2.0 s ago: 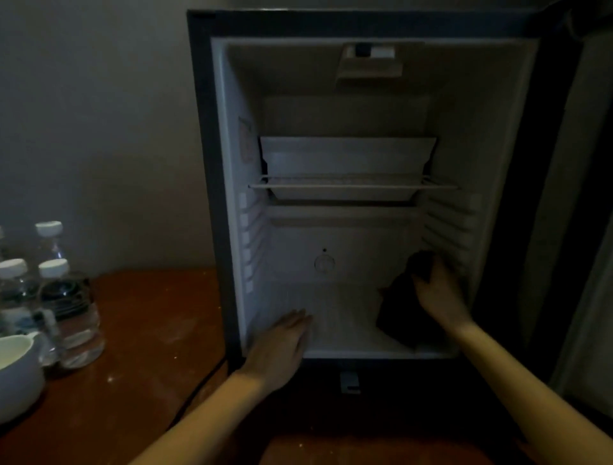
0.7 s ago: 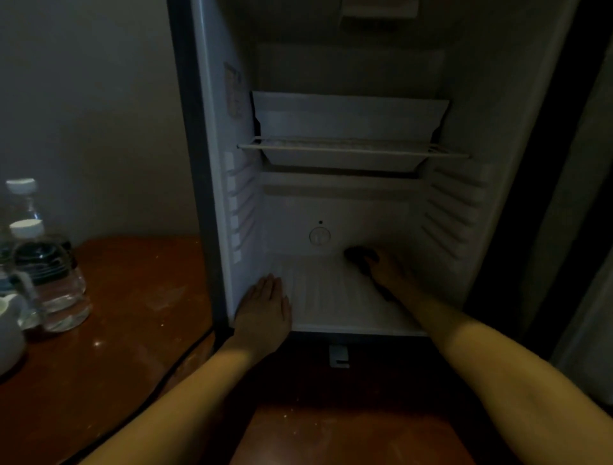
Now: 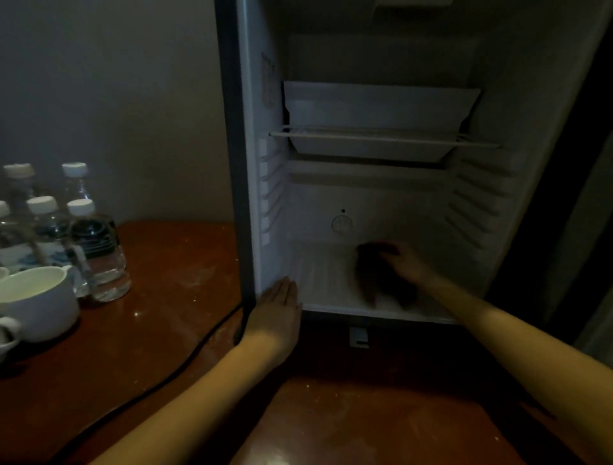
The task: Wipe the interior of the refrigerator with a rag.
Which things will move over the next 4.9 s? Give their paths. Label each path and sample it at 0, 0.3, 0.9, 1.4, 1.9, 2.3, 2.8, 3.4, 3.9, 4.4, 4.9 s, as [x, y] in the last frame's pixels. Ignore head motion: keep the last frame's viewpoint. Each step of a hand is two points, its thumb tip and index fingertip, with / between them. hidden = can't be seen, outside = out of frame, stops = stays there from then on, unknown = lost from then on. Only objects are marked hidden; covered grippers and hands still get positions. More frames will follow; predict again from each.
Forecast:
brown rag: [377, 272] [317, 253] [330, 251] [284, 265] [407, 262] [387, 266] [398, 263] [425, 304] [359, 304] [274, 277] [213, 27]
left hand: [295, 300]/[291, 272] [288, 313]/[286, 273] [281, 298]/[272, 265] [281, 297]/[273, 264] [298, 300]/[295, 277] [301, 290]/[297, 270] [299, 293]/[296, 271] [294, 310]/[293, 293] [278, 318]/[284, 292] [254, 318]/[263, 281] [217, 239]/[203, 182]
right hand: [377, 255]/[363, 246] [321, 253]/[311, 242] [332, 252]/[321, 246] [298, 277]/[279, 263] [402, 261]/[407, 247] [390, 270]/[379, 267] [407, 256]/[399, 237] [432, 300]/[424, 283] [353, 324]/[354, 309] [277, 285]/[271, 276] [228, 29]/outside

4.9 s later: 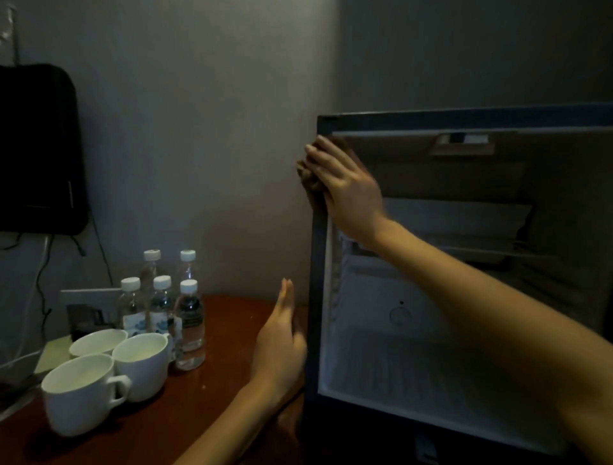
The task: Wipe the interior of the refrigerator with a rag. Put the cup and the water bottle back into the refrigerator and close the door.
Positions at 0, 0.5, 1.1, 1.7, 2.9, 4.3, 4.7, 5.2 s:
brown rag: [312, 175] [344, 386] [456, 421] [391, 238] [385, 238] [235, 404] [218, 354] [233, 386]
left hand: [293, 325]/[287, 276] [298, 396]/[296, 349] [384, 444]/[390, 390] [372, 309]/[353, 251] [366, 269]/[361, 227] outside/[122, 447] [74, 435]/[38, 387] [95, 417]/[38, 381]
right hand: [322, 176]/[312, 157] [320, 424]/[306, 405] outside/[435, 452] [403, 255]/[387, 234] [390, 261]/[383, 240] [233, 406]/[235, 391] [216, 346]/[221, 345] [131, 378]/[128, 374]

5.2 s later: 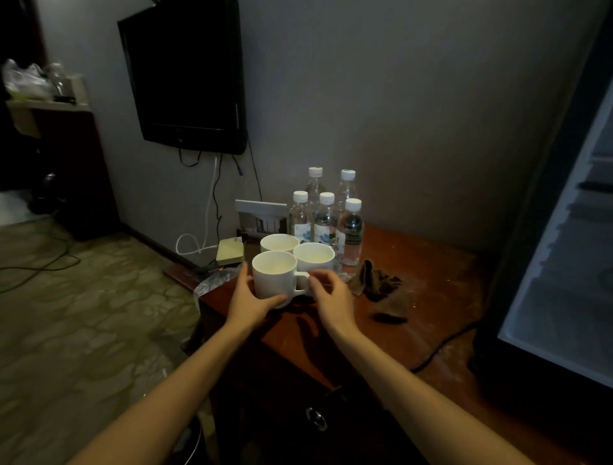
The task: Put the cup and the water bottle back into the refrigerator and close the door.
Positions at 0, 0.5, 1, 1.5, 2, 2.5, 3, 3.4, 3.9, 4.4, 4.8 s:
white cup: [275, 277] [277, 282] [280, 290] [308, 312] [447, 237] outside outside outside outside outside outside
left hand: [286, 299]/[245, 262] [298, 301]/[261, 275] [308, 314]/[269, 281] [343, 347]/[299, 306] [536, 278]/[444, 202] outside outside outside outside [611, 181]/outside [486, 249]/[508, 214]
right hand: [312, 276]/[309, 272] [301, 280]/[302, 288] [311, 286]/[302, 287] [345, 315]/[338, 325] [536, 232]/[531, 256] outside outside outside outside outside outside

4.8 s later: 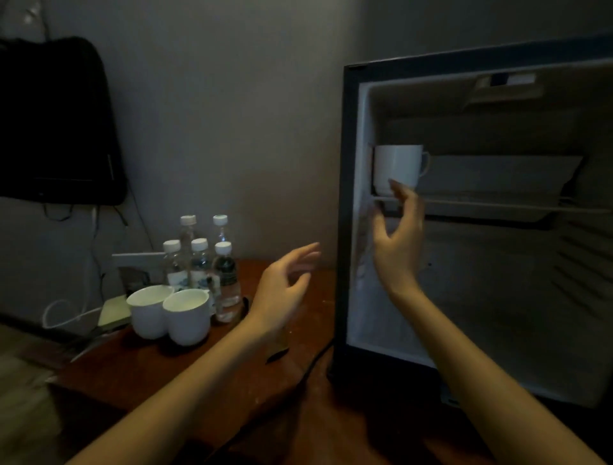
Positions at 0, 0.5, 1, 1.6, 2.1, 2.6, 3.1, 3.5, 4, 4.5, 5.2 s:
white cup: [188, 316] [188, 316] [187, 310] [201, 326] [267, 296] [448, 172] [468, 165] [459, 168] [451, 170] stops
left hand: [307, 274]/[318, 244] [186, 356]/[153, 332] [214, 315]/[165, 312] [217, 341]/[180, 323] [269, 327]/[236, 287] [436, 225]/[409, 163] [464, 221]/[438, 152] [452, 217]/[437, 155] [438, 226]/[433, 175] [422, 235]/[428, 181] [247, 305]/[255, 268]
right hand: [375, 209]/[392, 184] [220, 320]/[222, 303] [220, 335]/[220, 319] [180, 341]/[217, 310] [249, 319]/[287, 273] [429, 185]/[454, 160] [459, 161]/[476, 143] [456, 157]/[468, 151] [431, 159]/[471, 153] [423, 163]/[485, 148] [286, 262]/[292, 240]

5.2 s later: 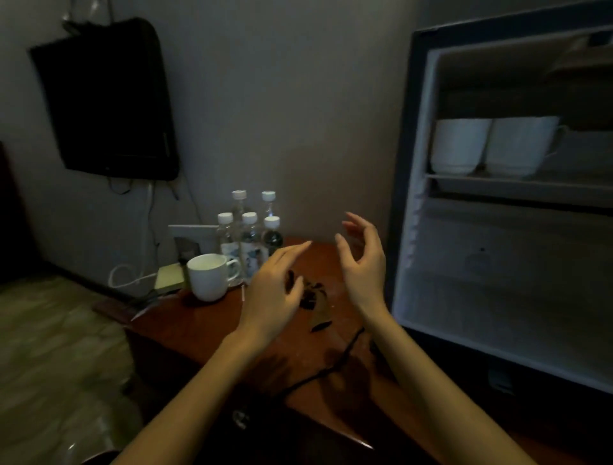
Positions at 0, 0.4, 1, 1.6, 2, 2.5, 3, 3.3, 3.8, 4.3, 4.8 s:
white cup: [208, 277] [208, 277] [211, 273] [280, 240] [448, 165] outside [608, 148] [598, 150] [588, 149] [597, 146] [597, 146]
left hand: [300, 274]/[310, 239] [216, 299]/[178, 278] [223, 285]/[200, 267] [291, 271]/[264, 227] [447, 215]/[411, 150] [546, 222]/[563, 167] [549, 228]/[558, 168] [553, 230]/[558, 166] [550, 230]/[557, 169] [437, 249]/[461, 216] [243, 320]/[240, 293]
right hand: [339, 236]/[346, 214] [238, 286]/[242, 272] [208, 278]/[230, 267] [257, 254]/[286, 227] [430, 181]/[461, 144] outside [603, 127]/outside [588, 132]/outside [569, 141]/[607, 129] [542, 157]/[600, 133] [280, 268]/[281, 253]

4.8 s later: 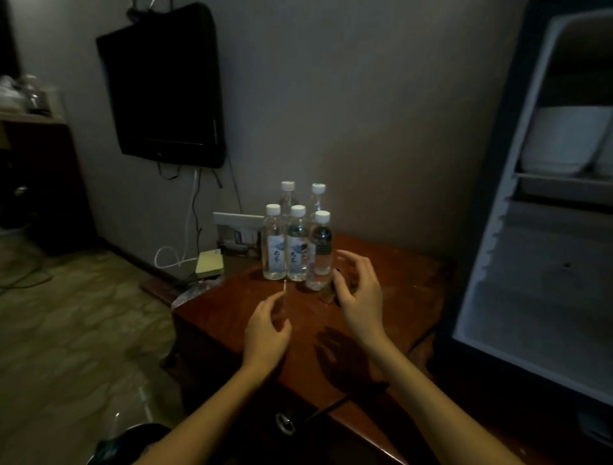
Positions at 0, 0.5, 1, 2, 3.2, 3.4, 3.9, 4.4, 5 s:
small water bottle with pale label: [320, 250] [319, 250] [321, 263] [525, 298] [512, 260] [510, 253] stops
small water bottle with pale label: [298, 244] [298, 244] [298, 244] [298, 244] [298, 244] [298, 244] [298, 244] [298, 243] [353, 252]
left hand: [289, 319]/[287, 290] [298, 316]/[284, 283] [314, 314]/[289, 280] [529, 352]/[503, 296] [528, 329]/[519, 292] [484, 331]/[488, 304] [294, 301]/[272, 282] [294, 268]/[274, 240] [367, 286]/[337, 253]
right hand: [334, 269]/[336, 253] [301, 247]/[333, 234] [305, 269]/[327, 250] [503, 304]/[529, 278] [505, 257]/[518, 247] [532, 259]/[538, 251] [312, 266]/[320, 253] [281, 230]/[304, 212] [335, 242]/[357, 218]

